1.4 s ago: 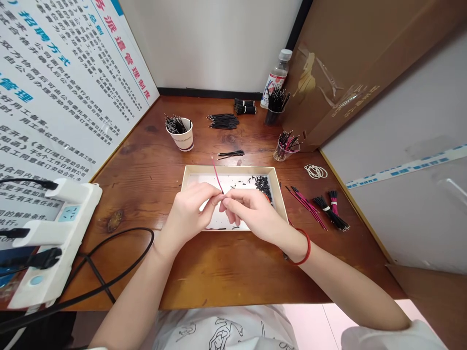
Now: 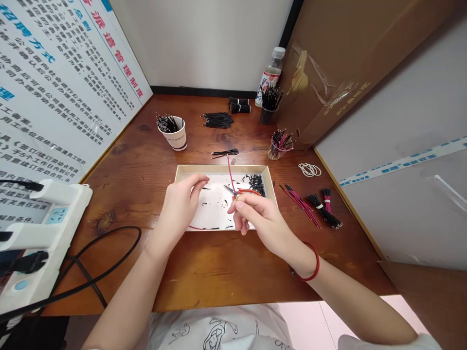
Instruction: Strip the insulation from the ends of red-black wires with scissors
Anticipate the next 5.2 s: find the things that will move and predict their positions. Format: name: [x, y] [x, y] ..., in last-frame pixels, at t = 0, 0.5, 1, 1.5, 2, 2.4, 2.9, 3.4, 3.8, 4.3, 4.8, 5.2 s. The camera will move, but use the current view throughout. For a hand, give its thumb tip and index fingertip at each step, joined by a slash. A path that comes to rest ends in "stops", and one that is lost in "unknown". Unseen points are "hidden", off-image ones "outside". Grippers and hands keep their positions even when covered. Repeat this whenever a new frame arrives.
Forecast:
red wire with black end: [231, 178] [206, 185] [210, 188] [207, 187] [210, 185] [223, 180] [221, 180] [237, 185] [219, 179] [238, 187] [286, 142] hidden
left hand: [204, 181]/[212, 182] [217, 188]/[216, 186] [221, 191]/[218, 189] [221, 192]/[215, 188] [220, 189]/[217, 184] [225, 196]/[224, 212] [223, 195]/[221, 212] [229, 204]/[215, 224] [217, 194]/[214, 209] [229, 206]/[229, 214] [238, 226]/[241, 234] [241, 229]/[244, 236]
right hand: [234, 201]/[229, 216] [217, 208]/[216, 212] [219, 206]/[222, 221] [215, 206]/[217, 219] [220, 206]/[223, 215] [223, 196]/[229, 207] [218, 193]/[217, 196] [233, 199]/[238, 214] [265, 170]/[262, 175] [243, 176]/[243, 181] [288, 143]/[285, 144] [279, 194]/[279, 199]

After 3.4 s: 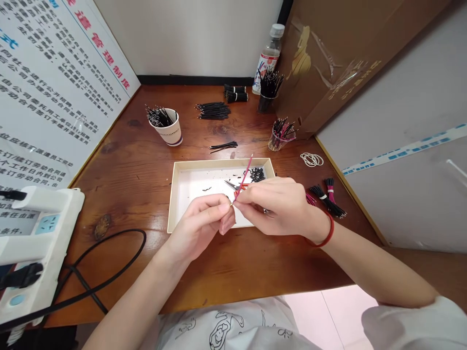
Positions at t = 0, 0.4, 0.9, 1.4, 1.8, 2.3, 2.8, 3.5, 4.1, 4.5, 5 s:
red wire with black end: [242, 183] [221, 176] [242, 184] [288, 132] hidden hidden hidden hidden hidden hidden hidden
red wire with black end: hidden hidden hidden hidden hidden [202, 189] [216, 198] stops
red-handled scissors: [240, 190] [240, 190] [240, 190] [240, 190] [240, 190] [240, 190] [246, 192] [246, 206] stops
left hand: [234, 203]/[220, 226] [219, 193]/[217, 208] [233, 204]/[233, 212] [243, 223]/[246, 231] [246, 226]/[250, 233] [213, 189]/[213, 186] [213, 201]/[222, 194] [207, 207]/[217, 208] [205, 209]/[217, 211] stops
right hand: [238, 198]/[244, 213] [268, 163]/[266, 169] [248, 172]/[247, 178] [291, 133]/[288, 134] [282, 187]/[282, 192] [296, 157]/[299, 162] [251, 190]/[255, 194] [247, 206]/[259, 205] [245, 209]/[255, 208] [243, 209]/[254, 207] [247, 206]/[258, 201]

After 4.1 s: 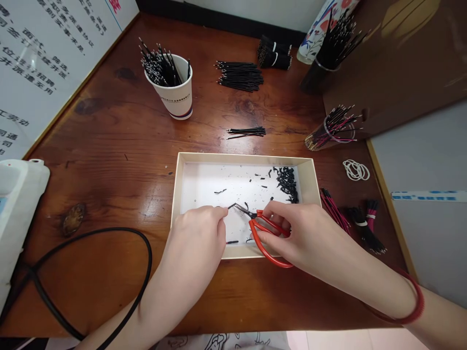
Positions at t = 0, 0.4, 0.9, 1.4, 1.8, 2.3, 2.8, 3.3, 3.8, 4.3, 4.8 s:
red wire with black end: [228, 208] [228, 208] [228, 208] [230, 214] [237, 211] [223, 208] [224, 206] [223, 207] [222, 207] [223, 205] [243, 218]
red-handled scissors: [263, 226] [261, 227] [264, 225] [282, 209] [280, 205] [263, 214] [257, 220] [256, 220] [257, 220] [261, 214] [268, 217]
left hand: [212, 218]/[226, 219] [215, 219]/[226, 225] [213, 218]/[225, 222] [226, 215]/[227, 216] [236, 215]/[235, 219] [217, 211]/[225, 216] [213, 213]/[222, 216] [213, 212]/[220, 214] [212, 212]/[220, 212] [217, 208]/[224, 212] [251, 222]/[248, 217]
right hand: [265, 228]/[283, 235] [263, 228]/[284, 235] [269, 224]/[292, 230] [281, 211]/[293, 216] [252, 216]/[272, 199] [255, 218]/[271, 212] [256, 220]/[279, 224] [257, 221]/[278, 224] [257, 218]/[275, 222] [265, 210]/[282, 218] [264, 212]/[254, 208]

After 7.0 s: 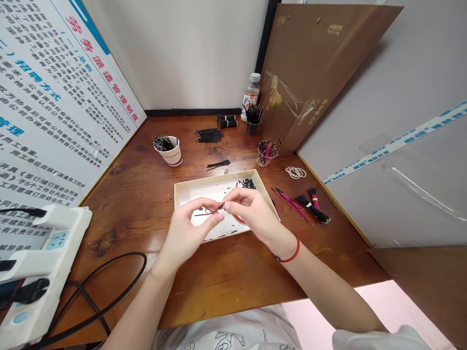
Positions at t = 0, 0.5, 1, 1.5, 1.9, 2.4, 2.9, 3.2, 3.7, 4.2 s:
red wire with black end: [210, 213] [219, 213] [217, 204] [212, 190] [203, 193] [207, 194] [219, 192] [224, 193] [224, 192] [215, 191]
left hand: [221, 211]/[221, 210] [218, 210]/[221, 215] [214, 206]/[213, 197] [221, 205]/[220, 209] [214, 201]/[211, 208] [215, 203]/[213, 209] [223, 208]/[214, 225] [227, 210]/[221, 224] [221, 208]/[215, 223] [220, 207]/[213, 225]
right hand: [219, 207]/[224, 208] [226, 216]/[226, 218] [222, 211]/[224, 213] [222, 205]/[220, 214] [213, 217]/[212, 217] [215, 211]/[214, 218] [220, 213]/[223, 217] [222, 215]/[225, 216] [222, 207]/[226, 214] [260, 174]/[260, 178]

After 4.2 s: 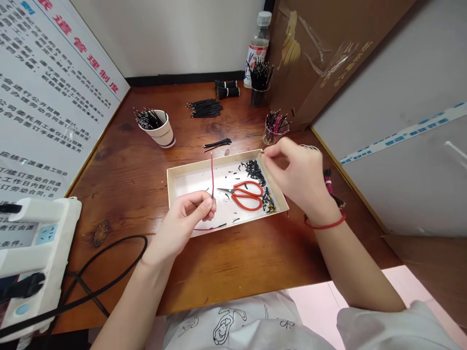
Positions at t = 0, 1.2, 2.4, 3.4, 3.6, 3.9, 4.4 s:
red wire with black end: [213, 178] [223, 177] [223, 182] [222, 207] [208, 176] [228, 182] [230, 187]
left hand: [219, 198]/[212, 218] [216, 195]/[219, 209] [218, 202]/[216, 220] [218, 209]/[204, 230] [199, 198]/[198, 218] [216, 203]/[218, 217] [218, 203]/[212, 226]
right hand: [269, 154]/[268, 159] [218, 194]/[219, 201] [222, 197]/[227, 209] [236, 202]/[241, 215] [247, 175]/[250, 182] [211, 201]/[215, 210] [222, 205]/[231, 217]

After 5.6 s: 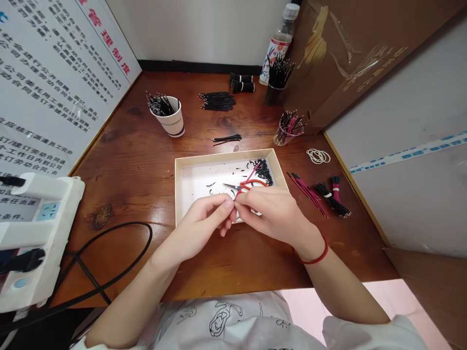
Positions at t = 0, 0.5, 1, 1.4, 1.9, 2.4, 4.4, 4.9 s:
red wire with black end: [245, 183] [238, 186] [233, 182] [242, 187] [292, 124] hidden hidden hidden
left hand: [237, 199]/[233, 225] [238, 201]/[220, 229] [227, 200]/[218, 229] [225, 201]/[225, 217] [235, 220]/[240, 227] [251, 233]/[251, 235] unknown
right hand: [236, 202]/[239, 216] [233, 203]/[239, 219] [290, 154]/[282, 165] [257, 171]/[247, 172] [299, 116]/[297, 120] [263, 136]/[257, 140] [248, 177]/[243, 176] [241, 172]/[235, 173]

